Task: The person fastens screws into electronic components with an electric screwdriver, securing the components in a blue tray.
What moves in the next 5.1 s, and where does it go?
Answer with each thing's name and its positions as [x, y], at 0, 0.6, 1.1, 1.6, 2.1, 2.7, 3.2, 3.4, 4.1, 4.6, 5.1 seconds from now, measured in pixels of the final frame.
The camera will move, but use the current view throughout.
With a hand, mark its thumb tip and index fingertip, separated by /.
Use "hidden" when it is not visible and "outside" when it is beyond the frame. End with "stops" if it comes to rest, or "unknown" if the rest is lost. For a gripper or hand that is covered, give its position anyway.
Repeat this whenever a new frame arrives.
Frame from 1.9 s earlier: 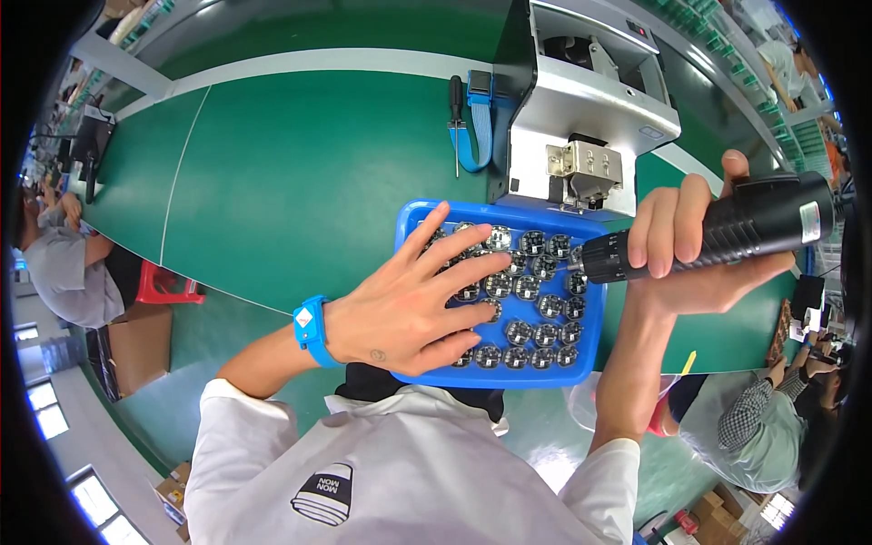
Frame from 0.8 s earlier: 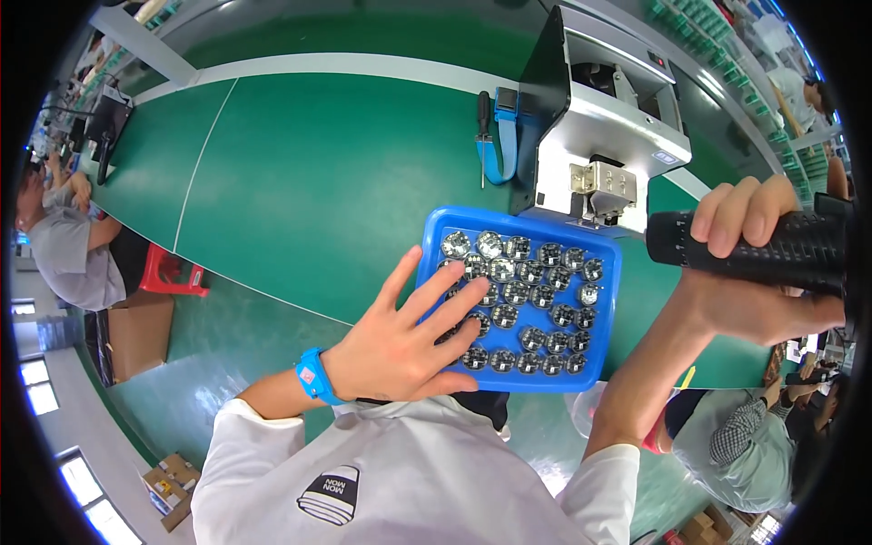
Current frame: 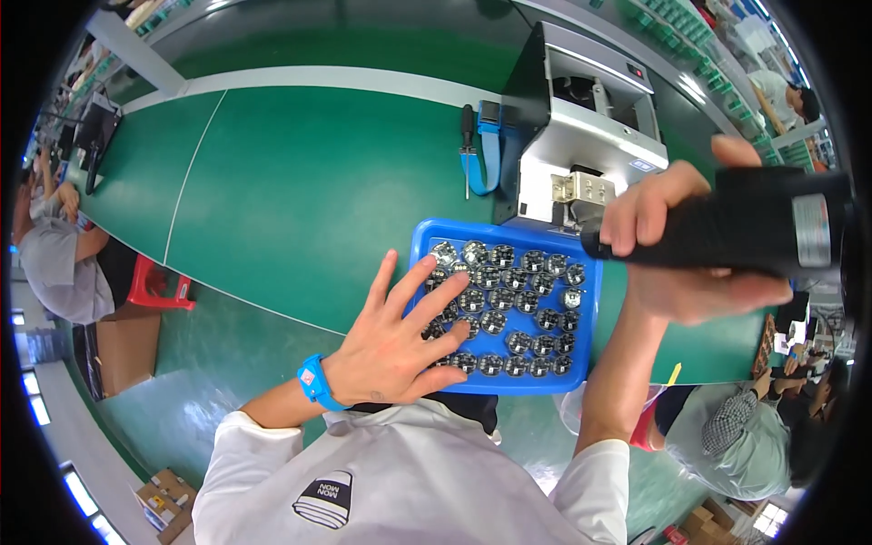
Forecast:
black electric screwdriver: [722, 229] [620, 316] [599, 329] [704, 253] [726, 223] [637, 310] [587, 320] [567, 355] [553, 408] [552, 417] [576, 376]
left hand: [464, 379]/[457, 333] [473, 371]/[466, 333] [471, 366]/[462, 333] [468, 360]/[461, 326] [469, 363]/[467, 328] [460, 353]/[463, 321] [455, 353]/[460, 322] [457, 353]/[458, 321] [467, 364]/[468, 329] stops
right hand: [790, 320]/[719, 117] [670, 346]/[563, 214] [614, 350]/[527, 217] [789, 333]/[727, 134] [791, 318]/[741, 129] [728, 361]/[624, 237] [521, 346]/[534, 287] [533, 374]/[519, 317] [511, 412]/[521, 377] [542, 426]/[504, 409] [602, 395]/[562, 371]

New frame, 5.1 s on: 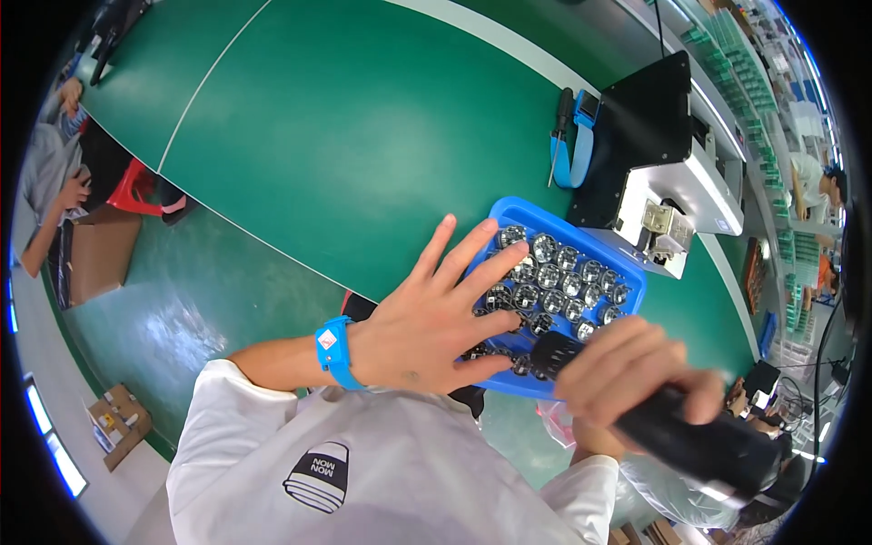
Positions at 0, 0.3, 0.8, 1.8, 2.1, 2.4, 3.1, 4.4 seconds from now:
black electric screwdriver: [657, 416] [713, 321] [718, 311] [768, 309] [745, 336] [692, 364] [662, 388] [767, 322]
left hand: [498, 366]/[508, 329] [487, 365]/[507, 324] [455, 374]/[477, 321] [468, 371]/[487, 321] [474, 370]/[491, 319] [478, 372]/[493, 321] [485, 369]/[490, 320] unknown
right hand: [666, 434]/[657, 412] [769, 346]/[774, 250] [765, 337]/[760, 236] [775, 405]/[805, 241] [775, 407]/[785, 243] [726, 433]/[704, 283] [642, 453]/[635, 345] [778, 424]/[817, 271]

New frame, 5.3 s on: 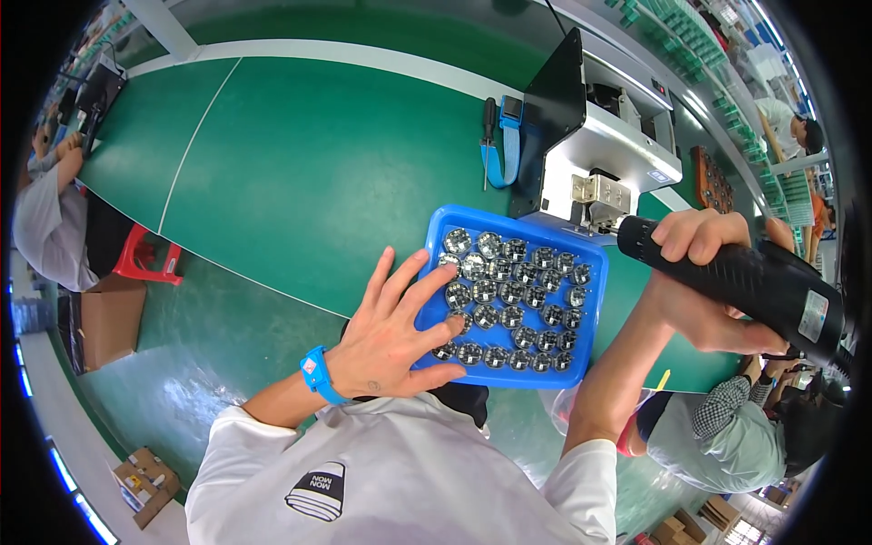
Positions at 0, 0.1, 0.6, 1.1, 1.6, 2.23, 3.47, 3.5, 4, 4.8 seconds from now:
black electric screwdriver: [736, 275] [732, 273] [740, 289] [772, 201] [764, 239] [737, 242] [567, 364] [561, 371] [489, 397] [575, 373]
right hand: [764, 389]/[780, 204] [765, 386]/[778, 200] [766, 400]/[790, 216] [820, 267]/[798, 195] [813, 310]/[799, 192] [785, 332]/[749, 134] [622, 461]/[564, 321] [612, 465]/[560, 327] [482, 451]/[512, 400] [613, 425]/[629, 368]

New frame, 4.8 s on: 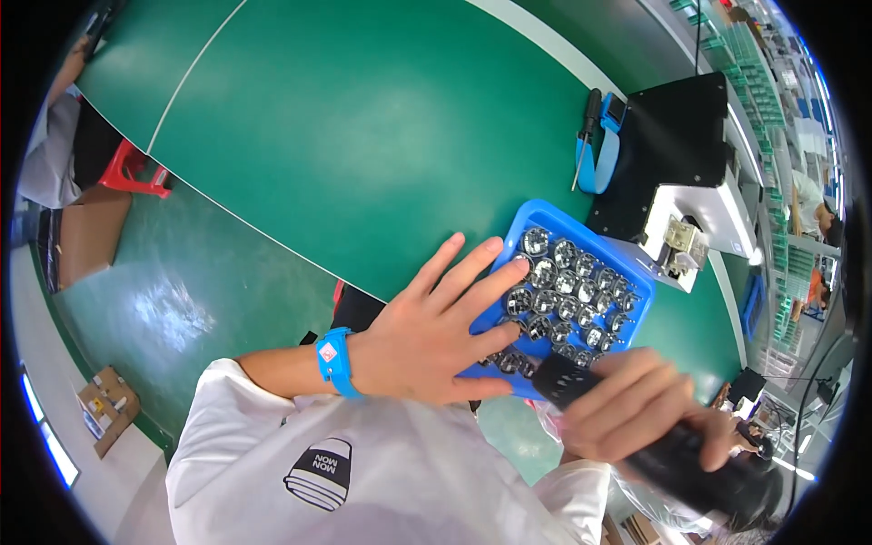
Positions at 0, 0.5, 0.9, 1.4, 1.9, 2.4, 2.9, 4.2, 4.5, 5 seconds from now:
black electric screwdriver: [651, 439] [749, 372] [750, 360] [762, 344] [773, 344] [675, 411] [656, 421] [773, 329] [773, 336] [658, 437]
left hand: [500, 388]/[501, 332] [474, 377]/[492, 325] [467, 378]/[485, 341] [467, 381]/[489, 341] [464, 381]/[482, 341] [477, 384]/[485, 338] [480, 389]/[487, 340] [472, 383]/[484, 340] [471, 384]/[482, 340] [477, 384]/[489, 337]
right hand: [660, 483]/[710, 459] [775, 440]/[810, 333] [782, 439]/[809, 363] [772, 451]/[819, 306] [775, 433]/[823, 283] [689, 490]/[733, 353] [644, 499]/[689, 386] [789, 423]/[817, 275] [782, 432]/[816, 276] [673, 511]/[720, 411]

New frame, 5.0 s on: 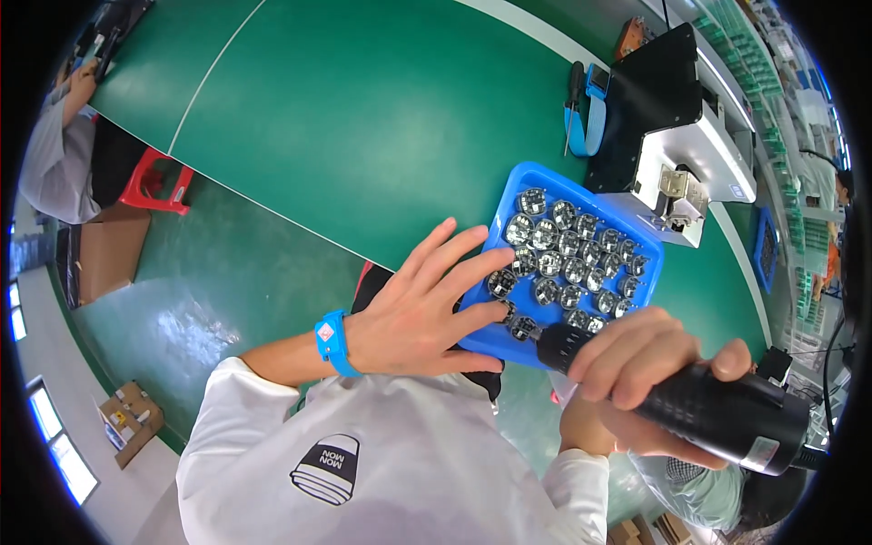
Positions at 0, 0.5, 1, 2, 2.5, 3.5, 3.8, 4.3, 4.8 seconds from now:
black electric screwdriver: [674, 392] [646, 390] [548, 435] [567, 442] [730, 401] [760, 313] [766, 301] [787, 274] [788, 301]
left hand: [486, 364]/[493, 312] [490, 364]/[494, 311] [498, 369]/[496, 318] [504, 370]/[488, 323] [495, 385]/[496, 314] [483, 387]/[507, 330] [499, 379]/[499, 319] [492, 364]/[506, 322] [495, 364]/[507, 322]
right hand: [702, 484]/[740, 348] [660, 497]/[680, 357] [542, 477]/[585, 453] [569, 502]/[550, 495] [749, 464]/[798, 378] [803, 392]/[826, 255] [803, 405]/[828, 242] [806, 372]/[816, 206] [791, 415]/[833, 242]

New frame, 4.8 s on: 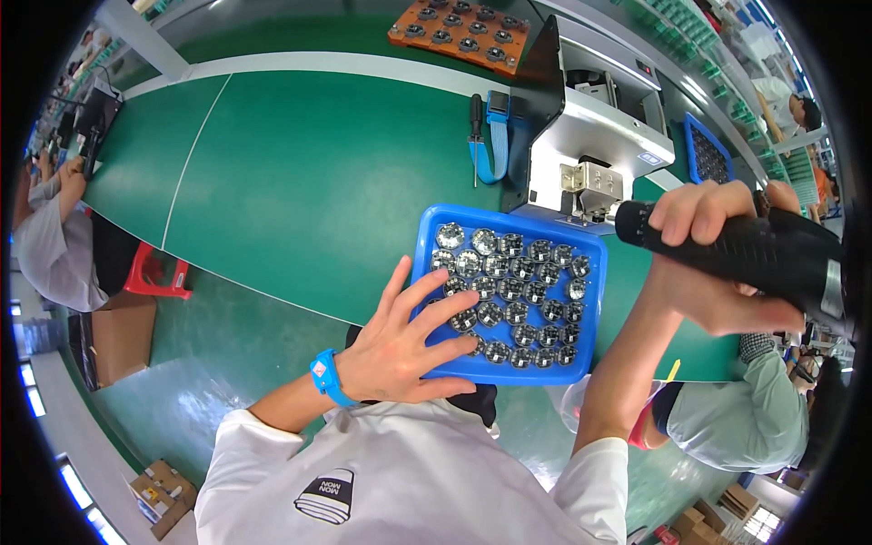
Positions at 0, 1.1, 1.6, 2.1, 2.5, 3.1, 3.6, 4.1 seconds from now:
black electric screwdriver: [736, 247] [644, 353] [616, 365] [600, 394] [583, 400] [727, 302] [717, 286] [714, 245]
left hand: [466, 385]/[467, 346] [465, 389]/[470, 349] [469, 388]/[466, 348] [473, 391]/[471, 351] [478, 395]/[472, 353] [469, 396]/[474, 352] [467, 361]/[481, 329] [548, 299]/[544, 293]
right hand: [783, 362]/[771, 160] [704, 427]/[648, 284] [660, 456]/[598, 325] [586, 412]/[580, 379] [600, 454]/[569, 379] [784, 368]/[780, 217] [772, 334]/[728, 196] [760, 271]/[687, 193]

